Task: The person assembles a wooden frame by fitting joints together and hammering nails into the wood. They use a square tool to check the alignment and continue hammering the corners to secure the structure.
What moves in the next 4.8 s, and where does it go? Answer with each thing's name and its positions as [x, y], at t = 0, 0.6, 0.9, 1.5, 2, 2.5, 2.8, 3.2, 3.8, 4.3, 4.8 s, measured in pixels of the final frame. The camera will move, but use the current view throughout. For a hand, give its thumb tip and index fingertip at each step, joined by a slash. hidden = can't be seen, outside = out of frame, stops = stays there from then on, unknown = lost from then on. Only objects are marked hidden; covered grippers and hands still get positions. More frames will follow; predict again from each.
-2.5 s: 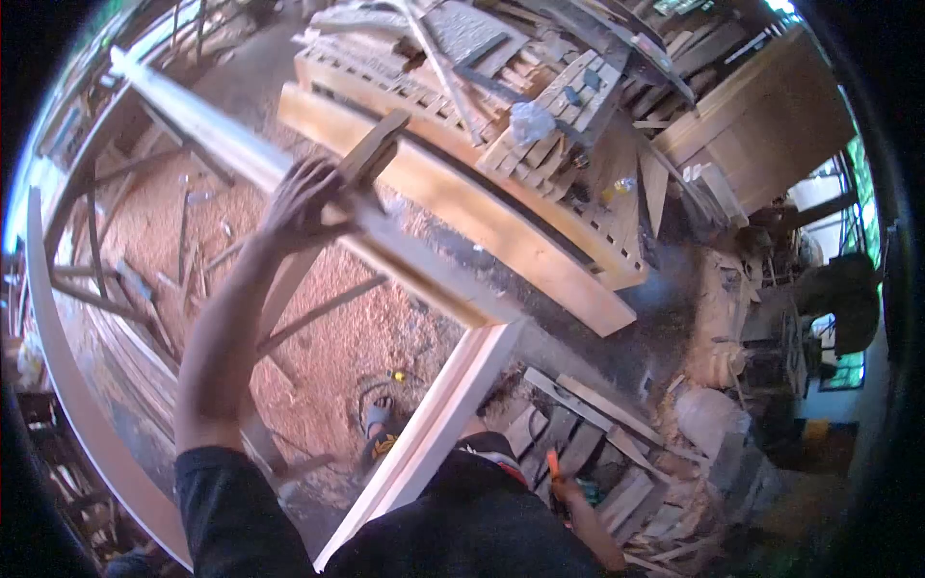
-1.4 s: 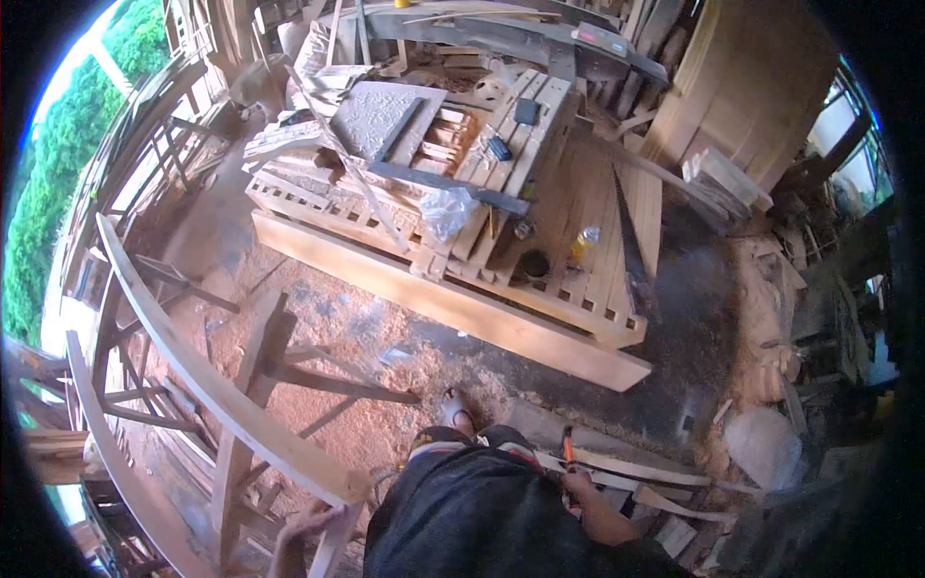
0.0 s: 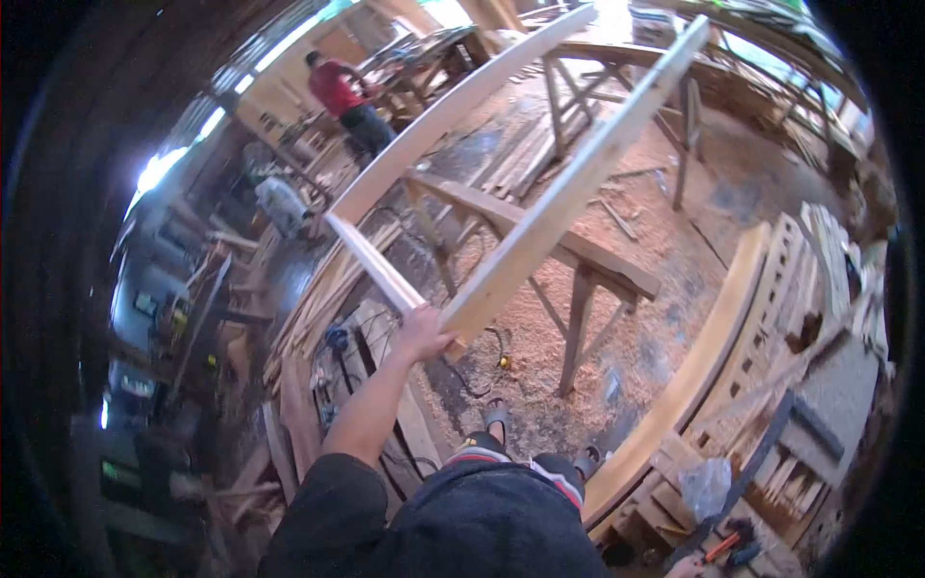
three-sided wooden frame: [383, 272] [381, 273] [382, 272] [380, 266] [369, 256] [369, 255] [372, 255] [379, 270] stops
orange-handled claw hammer: [720, 549] [723, 546] [718, 550] [716, 546] [716, 546] [716, 546] [716, 546] [716, 546] [716, 546] [719, 553] [632, 460]
steel nail: hidden hidden hidden hidden hidden hidden hidden [631, 547] [616, 496] hidden hidden
left hand: [456, 335]/[446, 316] [457, 335]/[444, 315] [456, 336]/[445, 317] [457, 331]/[453, 320] [454, 329]/[447, 316] [450, 327]/[445, 316] [455, 330]/[450, 319] [543, 410]/[550, 391] [605, 501]/[624, 493] [574, 459]/[590, 447] [414, 432]/[416, 430]
right hand: [698, 554]/[699, 562] [695, 520]/[698, 529] [697, 535]/[699, 545] [650, 550]/[647, 553] [611, 556]/[614, 558] [611, 555]/[613, 557] [604, 557]/[605, 559] [624, 548]/[627, 544] [674, 516]/[673, 515] [687, 565]/[693, 567] [726, 515]/[731, 521]

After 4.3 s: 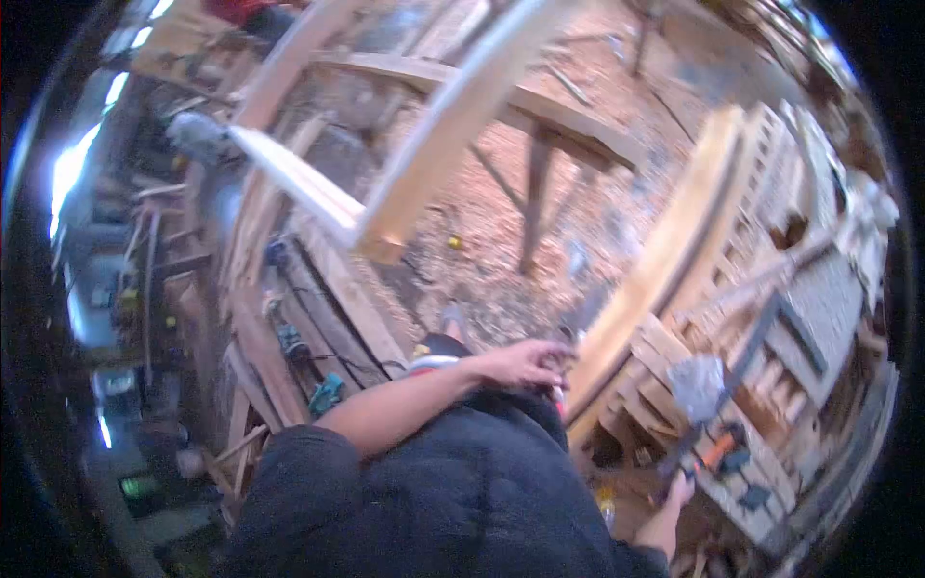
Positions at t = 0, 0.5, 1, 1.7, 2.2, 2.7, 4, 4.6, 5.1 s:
three-sided wooden frame: [296, 181] [296, 181] [296, 181] [296, 181] [292, 179] [270, 156] [248, 139] [255, 143] [256, 141]
orange-handled claw hammer: [711, 457] [626, 371] [349, 150] [243, 109] [258, 114] [261, 118] [218, 131] [232, 140] [232, 143]
left hand: [560, 381]/[576, 360] [369, 348]/[370, 345] [295, 276]/[304, 285] [255, 225]/[256, 232] [269, 30]/[281, 39] [305, 24]/[310, 29] outside outside outside
right hand: [681, 468]/[686, 469] [725, 430]/[729, 436] [345, 172]/[349, 180] [238, 129]/[243, 121] [238, 143]/[246, 127] [239, 146]/[246, 134] [230, 122]/[238, 133] [241, 130]/[241, 139] [241, 131]/[239, 138]

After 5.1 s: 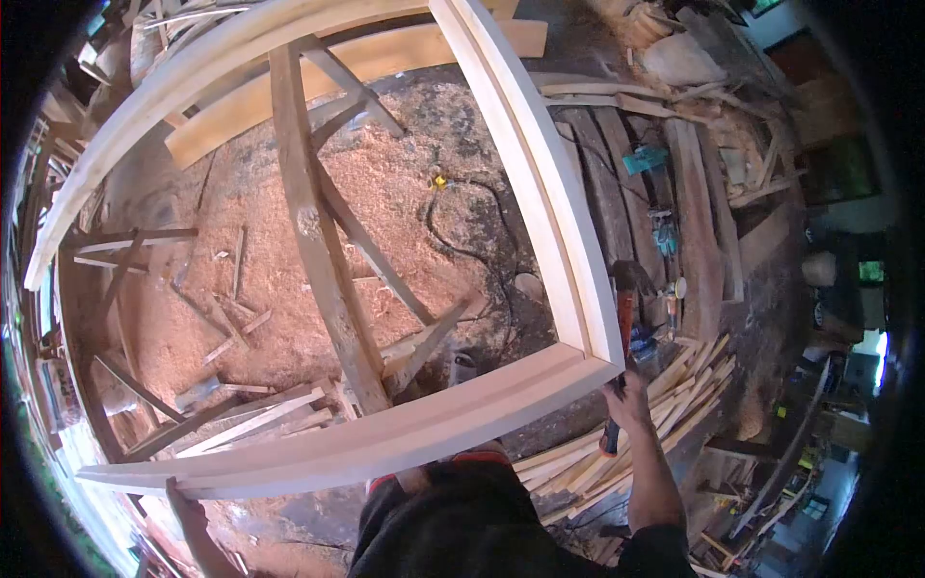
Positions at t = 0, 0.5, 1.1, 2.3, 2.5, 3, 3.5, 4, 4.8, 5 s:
three-sided wooden frame: [543, 181] [621, 219] [615, 237] [567, 199] [566, 202] [581, 223] stops
orange-handled claw hammer: [623, 340] [631, 367] [535, 476] [627, 392] [630, 395] [570, 476] [519, 503] [540, 484] [565, 478] [569, 487]
left hand: [167, 476]/[177, 474] [219, 434]/[216, 427] [514, 491]/[535, 485] [233, 425]/[229, 422] [232, 420]/[229, 414] [361, 470]/[371, 459] [455, 552]/[454, 548] [618, 396]/[625, 394] [607, 390]/[613, 389] [607, 390]/[611, 388]
right hand: [597, 383]/[606, 364] [597, 389]/[632, 368] [482, 498]/[477, 486] [599, 380]/[616, 365] [604, 380]/[619, 364] [543, 469]/[589, 474] [510, 505]/[516, 496] [521, 492]/[525, 487] [547, 482]/[551, 480] [552, 486]/[554, 482]

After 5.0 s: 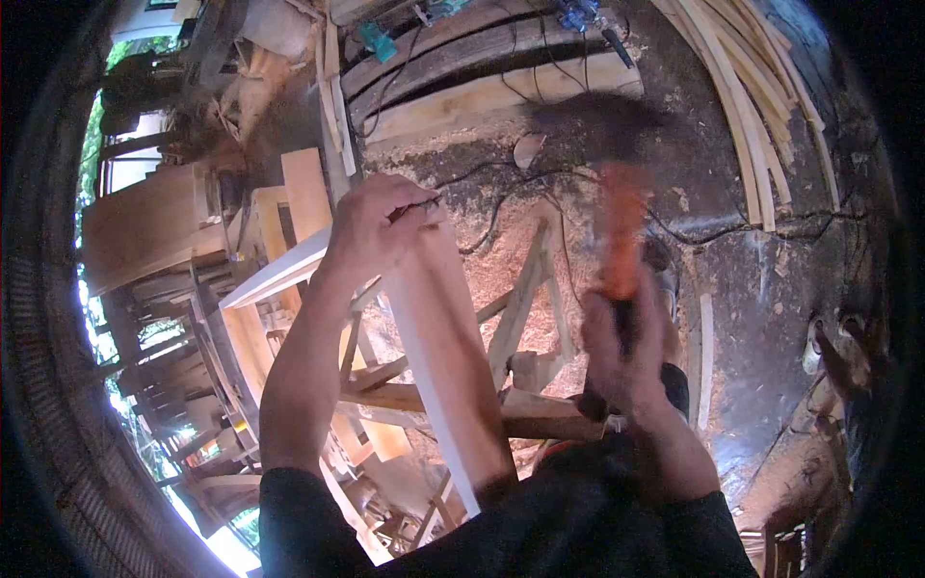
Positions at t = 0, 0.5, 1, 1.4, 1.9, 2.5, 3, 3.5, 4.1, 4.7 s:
three-sided wooden frame: [286, 267] [286, 267] [286, 267] [286, 267] [286, 267] [286, 267] [286, 267] [273, 279] [268, 293] [254, 273]
orange-handled claw hammer: [622, 253] [536, 284] [594, 273] [577, 272] [548, 268] [601, 268] [569, 268] [680, 353] [490, 385] [769, 143]
left hand: [422, 209]/[425, 198] [421, 207]/[427, 193] [487, 187]/[483, 185] [488, 211]/[475, 217] [470, 214]/[454, 219] [471, 216]/[454, 221] [467, 210]/[455, 209] [329, 256]/[312, 245] [320, 265]/[311, 250] [327, 254]/[292, 249]
right hand: [584, 302]/[594, 285] [537, 326]/[548, 304] [578, 308]/[588, 293] [559, 308]/[570, 285] [559, 303]/[568, 284] [567, 297]/[571, 280] [553, 311]/[561, 289] [658, 354]/[658, 363] [493, 404]/[501, 413] [754, 153]/[762, 159]

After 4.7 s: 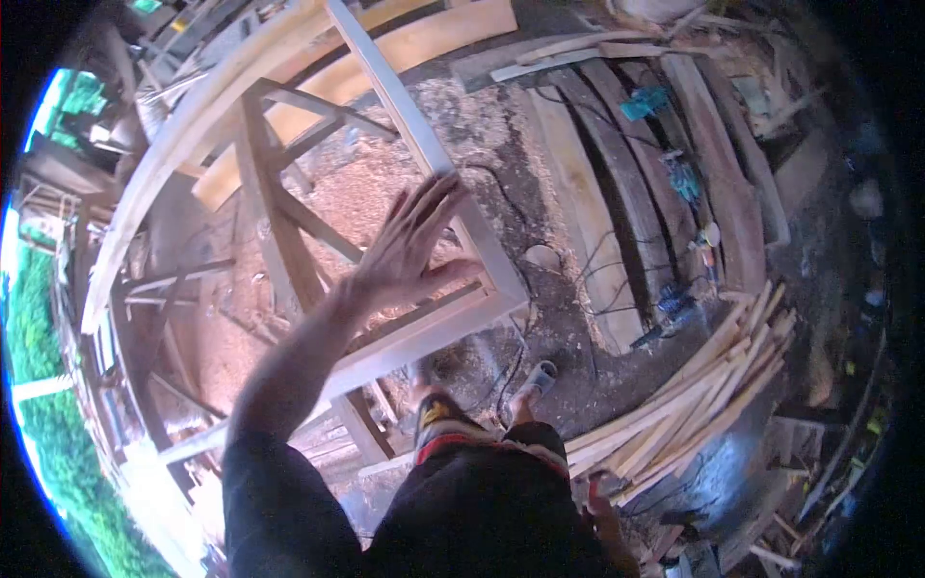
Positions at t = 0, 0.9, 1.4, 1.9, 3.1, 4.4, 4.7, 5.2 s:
three-sided wooden frame: [422, 144] [399, 105] [380, 89] [376, 84] [355, 52] [409, 138] stops
orange-handled claw hammer: [593, 491] [660, 140] [426, 28] outside [295, 26] stops
black L-shaped carpenter's square: hidden [272, 10] [272, 10] [272, 10] [279, 34] [173, 13] [212, 111] [401, 195]
left hand: [472, 270]/[461, 196] [426, 305]/[395, 302] [403, 133]/[381, 139] [344, 1]/[330, 11] [275, 3]/[256, 9] outside outside [409, 40]/[402, 66]
right hand: [583, 482]/[581, 487] [662, 151]/[663, 137] [405, 4]/[408, 6] outside outside outside outside [340, 48]/[317, 59]

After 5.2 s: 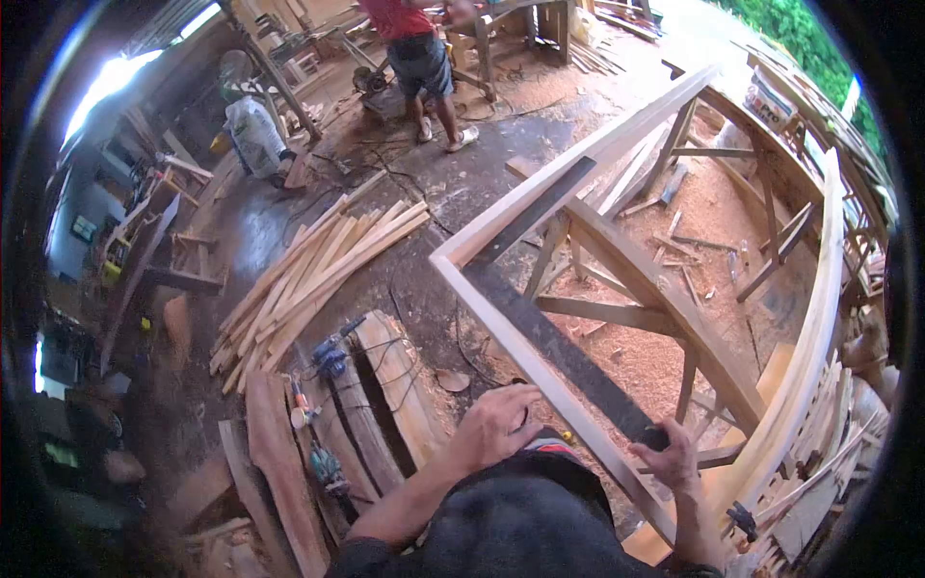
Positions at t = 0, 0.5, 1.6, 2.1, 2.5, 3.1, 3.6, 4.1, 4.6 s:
three-sided wooden frame: [549, 383] [549, 383] [536, 404] [528, 398] [531, 404] [536, 411] [530, 412] [529, 414] [576, 393]
black L-shaped carpenter's square: [542, 332] [500, 258] [490, 226] [495, 215] [495, 225] [526, 229] [501, 239] [499, 265] [523, 281]
left hand: [541, 428]/[539, 395] [548, 339]/[547, 325] [526, 219]/[531, 243] [523, 223]/[530, 245] [515, 235]/[520, 255] [466, 259]/[468, 275] [466, 262]/[467, 280] [446, 258]/[446, 270] [493, 180]/[496, 185]
right hand: [631, 448]/[655, 435] [580, 380]/[588, 379] [486, 285]/[507, 295] [488, 284]/[507, 293] [487, 288]/[506, 297] [511, 284]/[530, 290] [487, 291]/[505, 298] [492, 296]/[505, 305] [528, 312]/[542, 320]

